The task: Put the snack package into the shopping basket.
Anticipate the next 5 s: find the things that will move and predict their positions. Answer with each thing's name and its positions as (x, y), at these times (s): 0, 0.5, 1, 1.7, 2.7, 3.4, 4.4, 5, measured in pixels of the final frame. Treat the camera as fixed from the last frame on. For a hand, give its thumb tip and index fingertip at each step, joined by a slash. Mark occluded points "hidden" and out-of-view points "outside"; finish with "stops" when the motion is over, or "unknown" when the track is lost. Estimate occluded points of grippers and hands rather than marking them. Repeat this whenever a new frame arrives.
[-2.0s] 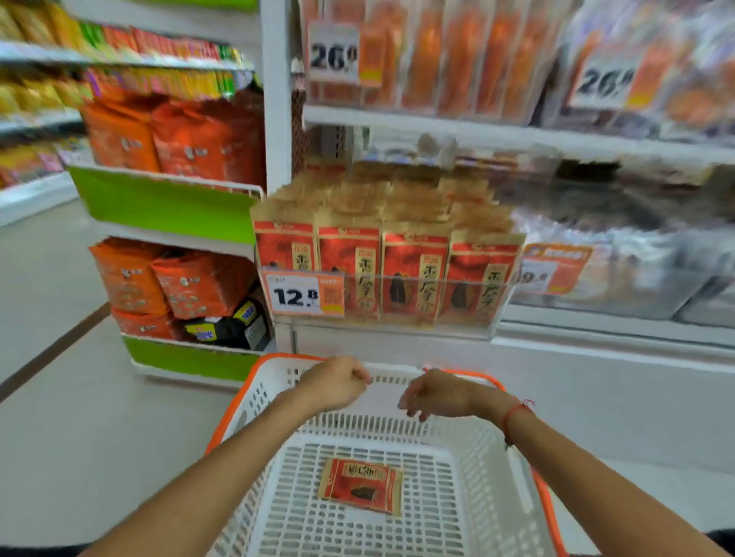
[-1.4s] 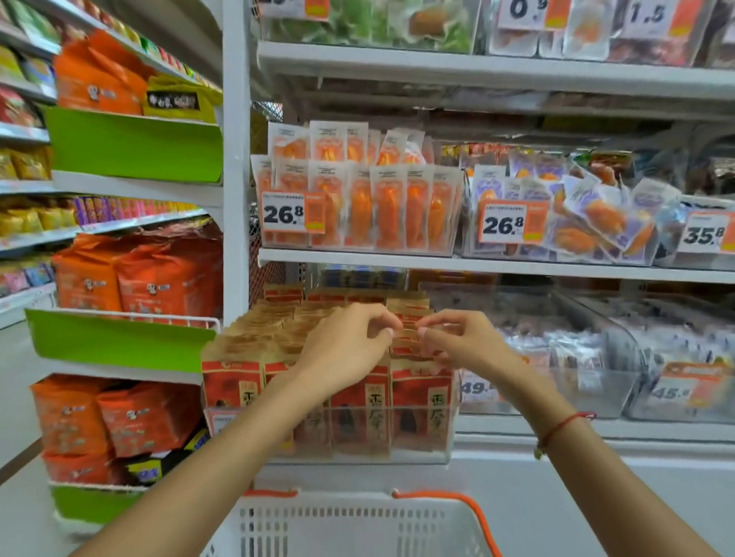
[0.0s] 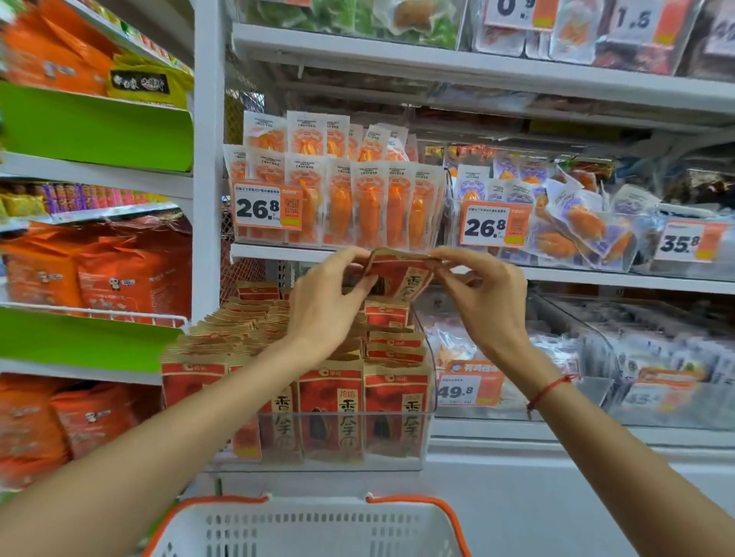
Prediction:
red and tan sunflower seed packet: (400, 277) (338, 374) (294, 472) (292, 490) (287, 452) (317, 496) (289, 536) (286, 510)
left hand: (374, 272)/(374, 255) (314, 364)/(316, 336) (272, 437)/(272, 418) (291, 465)/(300, 455) (277, 454)/(286, 436) (293, 472)/(304, 490) (278, 534)/(281, 509) (247, 519)/(261, 498)
right hand: (434, 263)/(431, 249) (368, 311)/(370, 291) (322, 412)/(317, 419) (328, 398)/(328, 439) (309, 504)/(303, 439) outside/(307, 478) (300, 472)/(320, 494) (291, 477)/(310, 471)

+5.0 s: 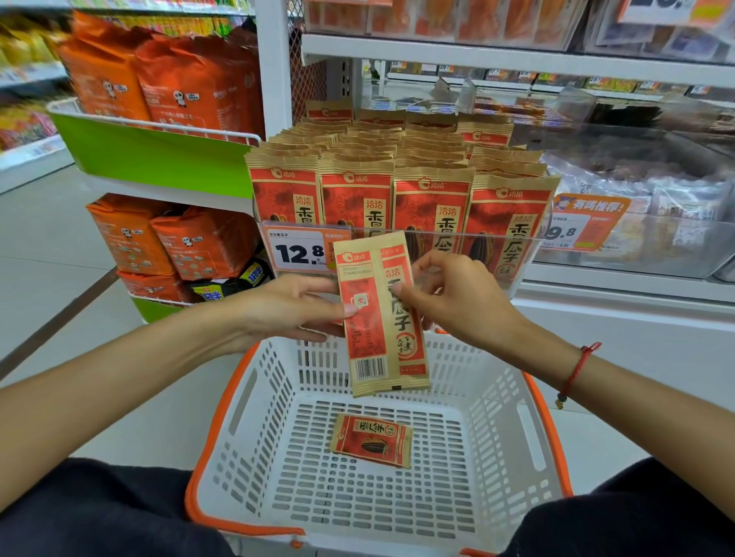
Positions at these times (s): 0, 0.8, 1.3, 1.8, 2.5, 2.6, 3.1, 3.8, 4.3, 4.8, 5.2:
red and tan sunflower seed packet: (381, 314) (380, 307) (407, 284) (439, 245) (531, 3) (515, 45) (495, 98) (502, 131) (498, 137) (490, 158) (490, 158)
red and tan sunflower seed packet: (485, 136) (485, 136) (485, 136) (485, 136) (485, 136) (485, 136) hidden hidden hidden (497, 129) (508, 123)
left hand: (346, 317)/(354, 306) (362, 316)/(372, 292) (410, 311)/(402, 268) (389, 228)/(394, 201) (495, 20)/(484, 5) (485, 49)/(478, 36) (472, 58)/(457, 72) (487, 108)/(495, 113) (480, 113)/(475, 139) (481, 130)/(480, 130) (502, 96)/(498, 96)
right hand: (390, 284)/(406, 282) (409, 331)/(400, 261) (415, 336)/(400, 233) (486, 241)/(414, 237) (562, 13)/outside (543, 52)/(548, 18) (508, 91)/(513, 102) (525, 122)/(509, 132) (522, 120)/(498, 144) (517, 132)/(520, 140) (519, 134)/(526, 139)

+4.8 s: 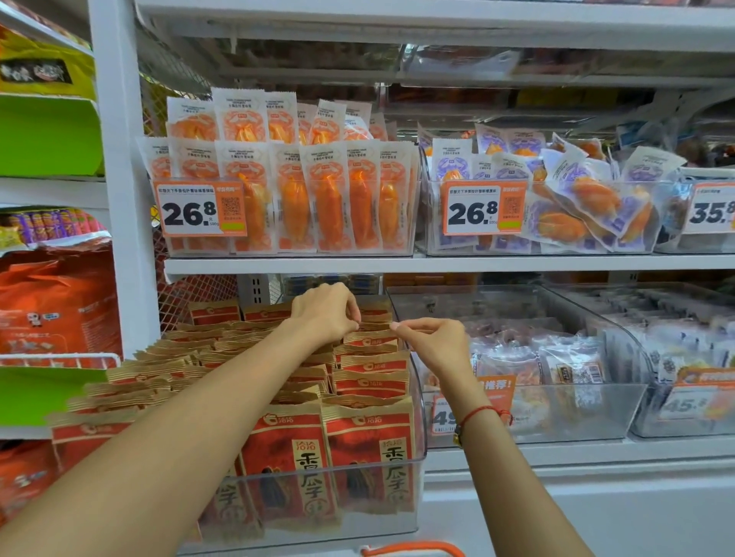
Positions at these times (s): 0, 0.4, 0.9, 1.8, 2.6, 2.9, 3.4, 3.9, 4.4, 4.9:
red and tan sunflower seed packet: (372, 318) (375, 317) (362, 291) (204, 485) (239, 546) (238, 548) (206, 498) (199, 481) (220, 535) (184, 511)
left hand: (359, 318)/(360, 317) (366, 293)/(365, 291) (351, 288)/(323, 230) (171, 457)/(200, 441) (212, 526)/(242, 489) (208, 526)/(240, 485) (174, 490)/(199, 443) (172, 485)/(164, 452) (206, 513)/(215, 483) (172, 497)/(215, 460)
right hand: (391, 320)/(395, 327) (393, 321)/(403, 322) (391, 273)/(387, 261) (215, 504)/(261, 417) (299, 424)/(301, 493) (299, 428)/(300, 494) (273, 474)/(255, 448) (244, 500)/(253, 451) outside/(233, 462) outside/(254, 481)

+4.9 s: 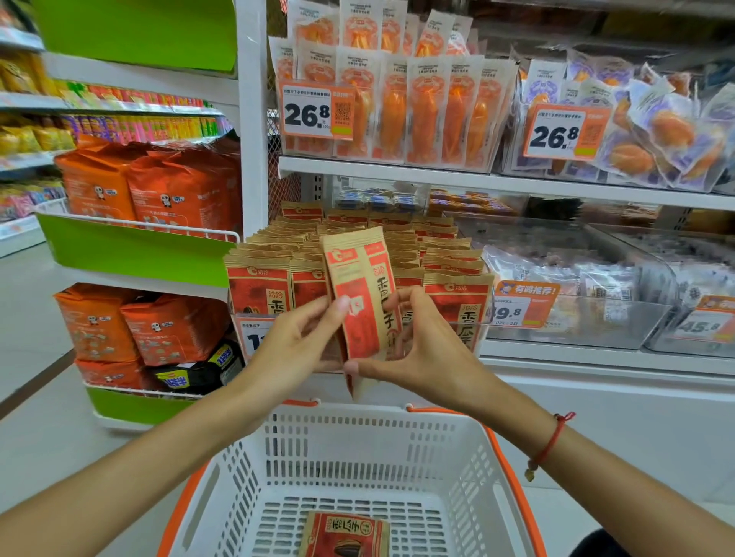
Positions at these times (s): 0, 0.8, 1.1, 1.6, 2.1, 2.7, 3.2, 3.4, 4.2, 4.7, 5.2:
red and tan sunflower seed packet: (363, 304) (388, 345) (370, 318) (352, 300) (384, 308) (436, 222) (446, 195) (446, 206) (445, 236) (443, 248) (438, 253)
left hand: (349, 300)/(368, 287) (368, 329)/(377, 304) (350, 309)/(352, 280) (339, 298)/(334, 277) (349, 275)/(356, 268) (406, 242)/(392, 213) (428, 198)/(417, 197) (431, 197)/(424, 193) (432, 225)/(425, 226) (436, 232)/(430, 245) (436, 231)/(426, 230)
right hand: (346, 367)/(383, 310) (406, 286)/(416, 305) (385, 302)/(398, 290) (356, 342)/(385, 265) (384, 359)/(378, 298) (485, 249)/(446, 217) (461, 213)/(452, 194) (455, 226)/(450, 210) (462, 206)/(458, 212) (452, 231)/(455, 238) (452, 249)/(448, 240)

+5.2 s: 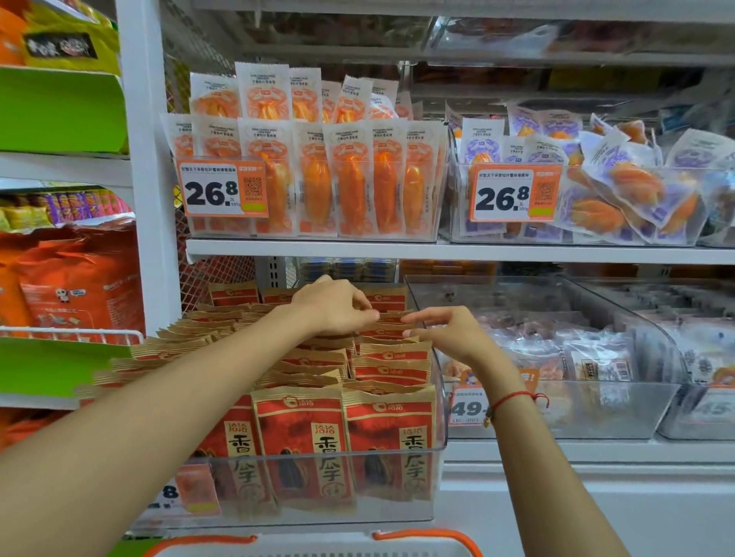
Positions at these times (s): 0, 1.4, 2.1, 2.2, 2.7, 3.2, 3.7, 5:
red and tan sunflower seed packet: (386, 306) (379, 275) (279, 454) (265, 483) (270, 532) (283, 554) (282, 540) (217, 533)
left hand: (382, 311)/(375, 307) (361, 269)/(358, 255) (242, 420)/(260, 388) (234, 445)/(249, 420) (244, 496)/(259, 465) (260, 515)/(273, 485) (256, 504)/(267, 481) outside/(223, 467)
right hand: (404, 331)/(399, 319) (406, 248)/(400, 233) (315, 362)/(304, 370) (305, 396)/(296, 401) (264, 473)/(287, 426) (333, 422)/(326, 481) (305, 461)/(299, 468) outside/(240, 523)

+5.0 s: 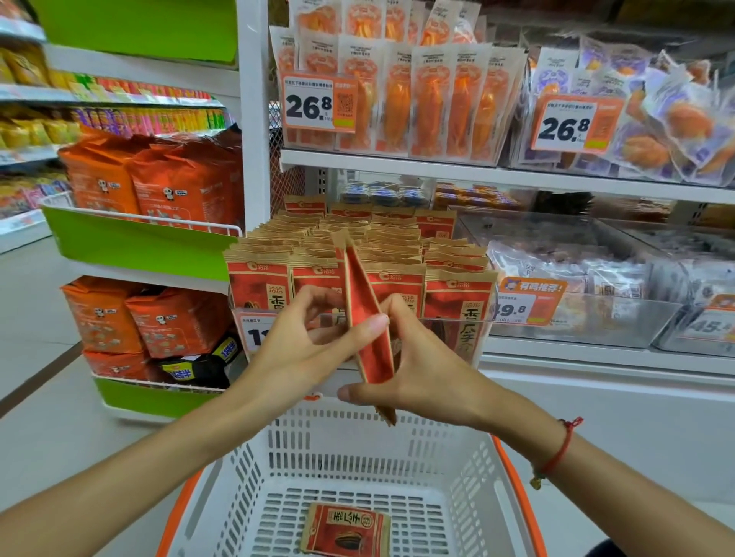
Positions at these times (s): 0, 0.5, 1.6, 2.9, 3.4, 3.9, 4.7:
red and tan sunflower seed packet: (367, 326) (371, 296) (385, 341) (380, 295) (380, 290) (463, 174) (446, 212)
left hand: (379, 323)/(359, 298) (359, 305)/(359, 276) (358, 331)/(361, 298) (353, 279)/(358, 283) (356, 311)/(348, 281) (420, 178)/(427, 163) (426, 185)/(433, 182)
right hand: (337, 391)/(369, 333) (349, 348)/(398, 265) (415, 274)/(422, 300) (380, 339)/(374, 297) (426, 299)/(391, 292) (480, 198)/(479, 166) (451, 227)/(457, 208)

